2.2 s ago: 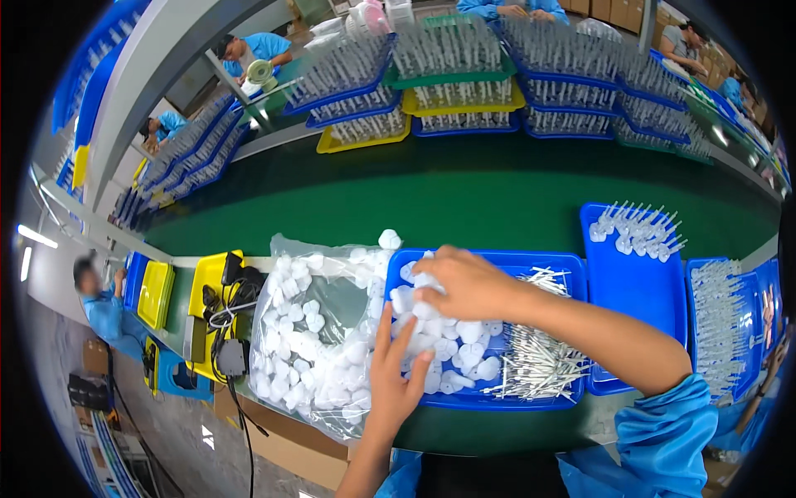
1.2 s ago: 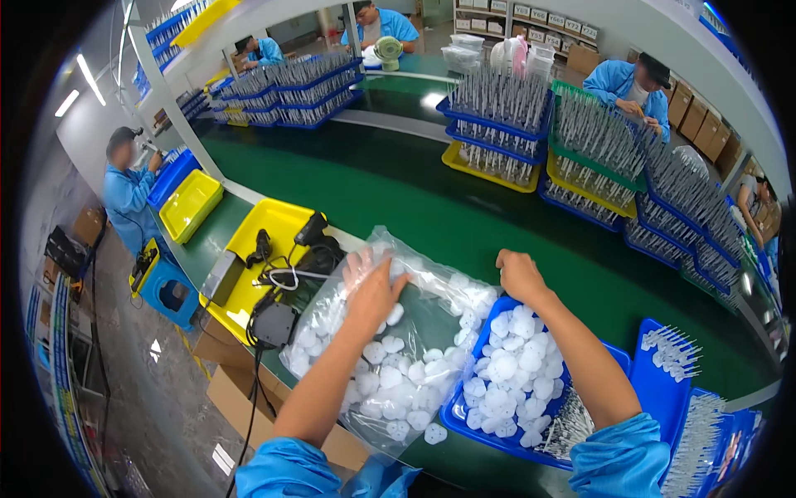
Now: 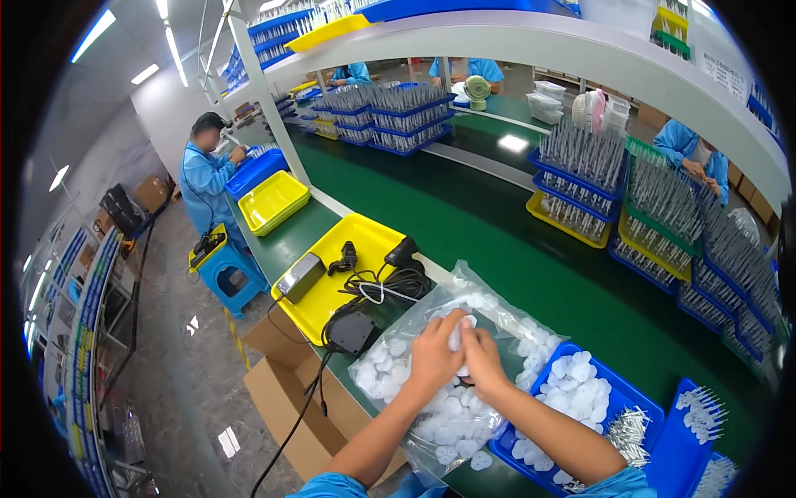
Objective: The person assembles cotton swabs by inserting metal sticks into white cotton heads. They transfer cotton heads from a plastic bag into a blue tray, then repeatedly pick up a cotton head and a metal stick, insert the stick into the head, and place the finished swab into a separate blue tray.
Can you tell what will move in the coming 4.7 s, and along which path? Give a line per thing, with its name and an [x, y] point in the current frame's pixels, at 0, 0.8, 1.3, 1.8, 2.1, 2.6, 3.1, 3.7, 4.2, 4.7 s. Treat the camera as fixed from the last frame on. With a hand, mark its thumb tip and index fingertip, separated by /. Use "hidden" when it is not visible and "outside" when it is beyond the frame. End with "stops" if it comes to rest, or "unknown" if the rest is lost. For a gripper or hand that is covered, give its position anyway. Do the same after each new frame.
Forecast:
handful of white cotton heads: [459, 331] [573, 411] hidden hidden hidden hidden hidden hidden hidden hidden
handful of white cotton heads: hidden hidden hidden [497, 409] [486, 359] hidden hidden hidden hidden hidden
white cotton head: hidden hidden hidden [562, 341] [630, 369] hidden hidden hidden hidden hidden
white cotton head: hidden hidden hidden hidden hidden hidden hidden [600, 412] [620, 412] [629, 426]
left hand: [466, 336]/[462, 311] [556, 452]/[568, 420] [473, 397]/[481, 357] [501, 426]/[505, 394] [495, 365]/[487, 353] [466, 352]/[473, 332] [589, 435]/[610, 412] [596, 417]/[615, 389] [619, 416]/[624, 397] [629, 415]/[631, 420]
right hand: [465, 321]/[460, 332] [589, 401]/[594, 388] [537, 371]/[538, 353] [569, 346]/[565, 331] [626, 373]/[629, 357] [660, 433]/[666, 412] outside [631, 491]/[639, 478] [633, 471]/[634, 460] [636, 468]/[641, 460]

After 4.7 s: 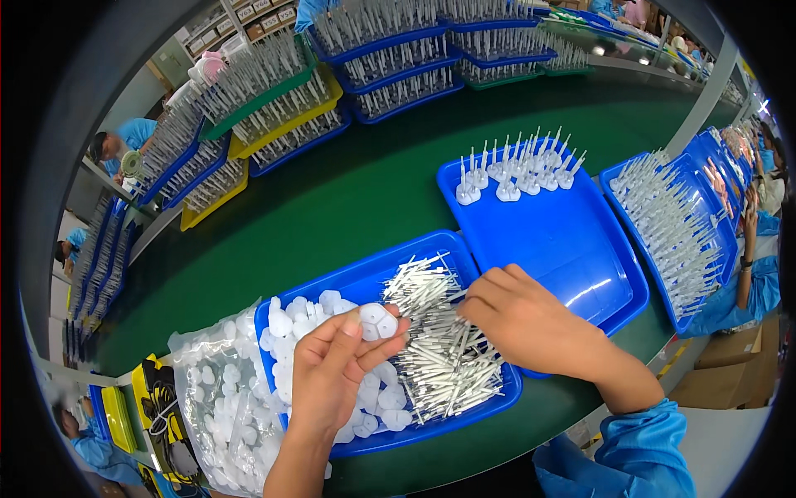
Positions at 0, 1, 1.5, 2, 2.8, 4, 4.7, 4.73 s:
white cotton head: [377, 321] [388, 336] [398, 345] [399, 358] [415, 354] [410, 352] [400, 340] [400, 341]
bunch of white metal-tipped sticks: hidden [438, 340] [434, 347] [443, 350] [447, 357] [450, 352] [440, 338] [440, 338]
left hand: [350, 319]/[377, 310] [383, 356]/[373, 338] [401, 372]/[386, 344] [395, 381]/[392, 353] [416, 382]/[410, 351] [411, 371]/[400, 336] [389, 355]/[390, 342] [389, 356]/[389, 343]
right hand: [481, 324]/[472, 314] [430, 353]/[435, 334] [430, 359]/[439, 347] [428, 363]/[434, 355] [448, 360]/[433, 343] [442, 363]/[444, 343] [439, 347]/[435, 333] [439, 347]/[436, 334]

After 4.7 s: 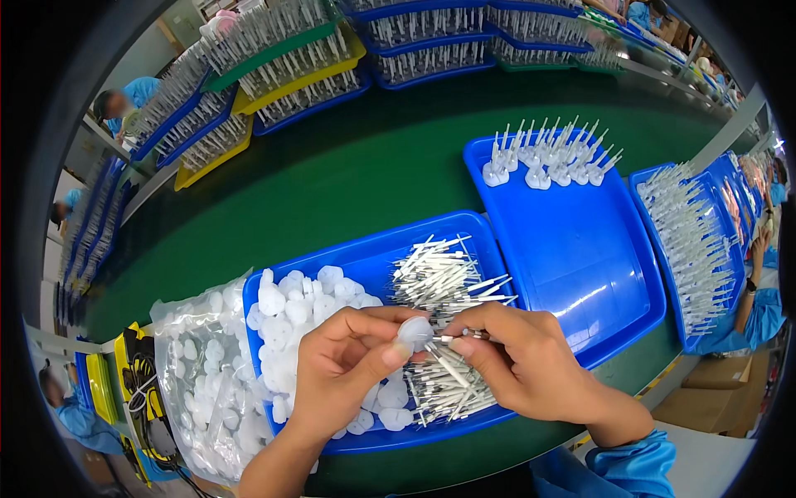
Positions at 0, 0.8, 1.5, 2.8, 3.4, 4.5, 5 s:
white cotton head: [414, 334] [421, 344] [434, 355] [431, 356] [430, 360] [408, 331] [411, 338]
bunch of white metal-tipped sticks: [461, 335] [452, 348] [456, 358] [476, 357] hidden [443, 343] [442, 345]
left hand: [400, 351]/[401, 335] [421, 374]/[413, 342] [421, 387]/[425, 354] [435, 385]/[440, 346] [436, 390]/[445, 358] [395, 336]/[402, 314] [395, 362]/[396, 338]
right hand: [459, 345]/[457, 329] [447, 360]/[457, 342] [457, 363]/[464, 350] [452, 364]/[454, 350] [448, 368]/[452, 354] [462, 361]/[442, 329] [461, 354]/[462, 340]

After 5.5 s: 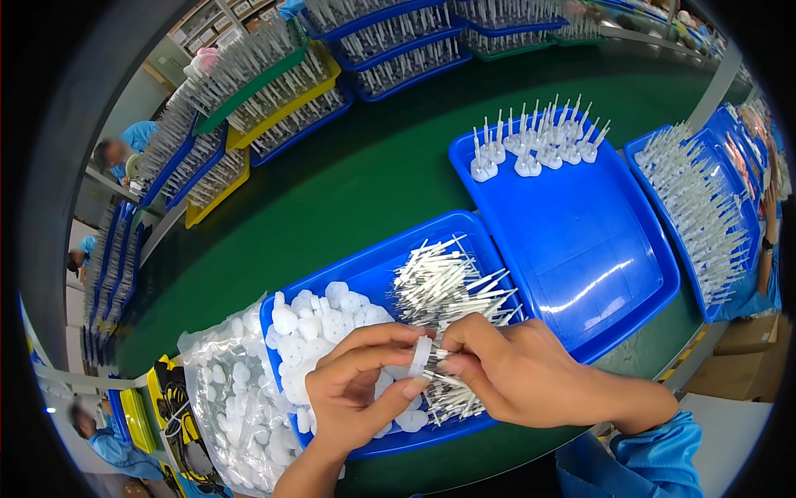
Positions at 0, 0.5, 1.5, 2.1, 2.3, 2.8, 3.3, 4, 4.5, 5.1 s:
white cotton head: [420, 356] [430, 364] [427, 358] [408, 347] [469, 237] [508, 180] stops
white cotton head: hidden hidden hidden hidden hidden hidden [293, 305] [383, 331] [387, 335] [387, 342]
left hand: [422, 386]/[416, 353] [422, 395]/[420, 366] [437, 378]/[434, 360] [387, 363]/[397, 324] [395, 357]/[390, 320] [343, 336]/[331, 311] [281, 306]/[278, 281] [356, 334]/[390, 312] [389, 359]/[376, 328] [393, 371]/[377, 341]
right hand: [449, 364]/[458, 345] [454, 369]/[463, 357] [453, 364]/[446, 348] [449, 370]/[433, 346] [499, 248]/[497, 237] [525, 192]/[531, 182] [420, 279]/[411, 277] [428, 350]/[423, 327] [434, 354]/[430, 335] [430, 365]/[437, 355]

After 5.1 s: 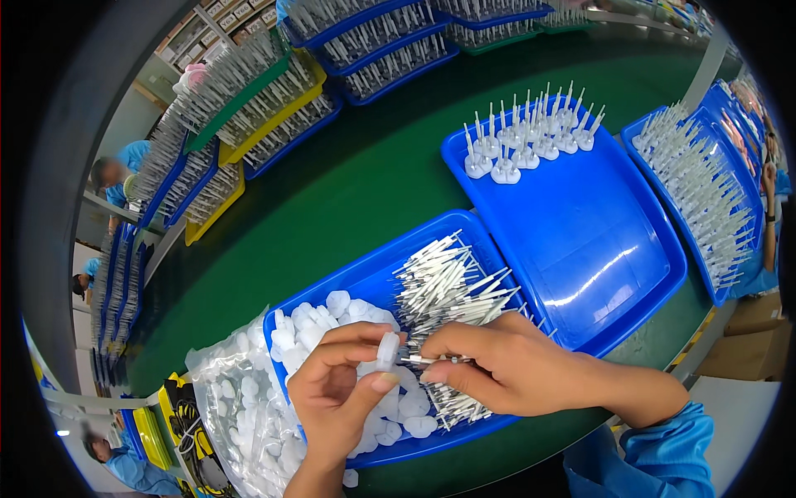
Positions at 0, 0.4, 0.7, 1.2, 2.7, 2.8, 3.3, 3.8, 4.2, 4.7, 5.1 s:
white cotton head: [388, 351] [395, 356] [398, 364] [409, 363] [376, 349] [379, 347] [395, 350] [404, 354] [410, 364] [416, 360] [409, 364]
bunch of white metal-tipped sticks: [429, 360] [430, 354] [433, 360] [430, 360] [452, 323] [445, 337] [428, 355] [425, 352] [429, 363] [430, 356] hidden
left hand: [396, 380]/[378, 351] [401, 384]/[385, 352] [397, 390]/[391, 364] [407, 391]/[405, 361] [381, 363]/[364, 330] [368, 351]/[363, 328] [380, 366]/[382, 350] [411, 384]/[396, 353] [406, 389]/[401, 364] [417, 390]/[409, 361] [424, 387]/[403, 354]
right hand: [433, 372]/[440, 361] [431, 366]/[439, 353] [432, 370]/[437, 365] [441, 370]/[446, 355] [457, 337]/[443, 324] [456, 344]/[440, 329] [446, 362]/[439, 350] [438, 366]/[446, 351] [438, 371]/[449, 357] [437, 365]/[444, 353] [444, 363]/[434, 351]

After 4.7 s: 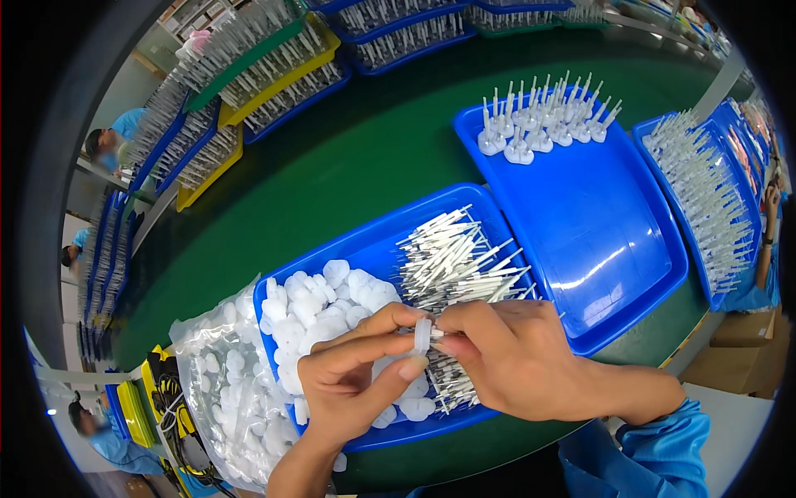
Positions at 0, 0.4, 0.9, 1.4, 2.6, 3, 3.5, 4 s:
white cotton head: [422, 337] [415, 340] [415, 342] [415, 344] [381, 296] [395, 328] [403, 334] [410, 343]
white metal-tipped stick: hidden hidden hidden hidden hidden [449, 324] [440, 333] [433, 341]
left hand: [420, 370]/[415, 337] [428, 366]/[412, 328] [426, 368]/[408, 332] [422, 371]/[416, 356] [366, 314]/[372, 286] [372, 340]/[378, 324] [406, 365]/[389, 335] [415, 375]/[398, 343]
right hand: [444, 344]/[453, 331] [453, 341]/[445, 327] [450, 352]/[448, 332] [448, 356]/[445, 339] [511, 301]/[501, 294] [475, 333]/[454, 305] [457, 350]/[457, 337] [447, 356]/[460, 338]

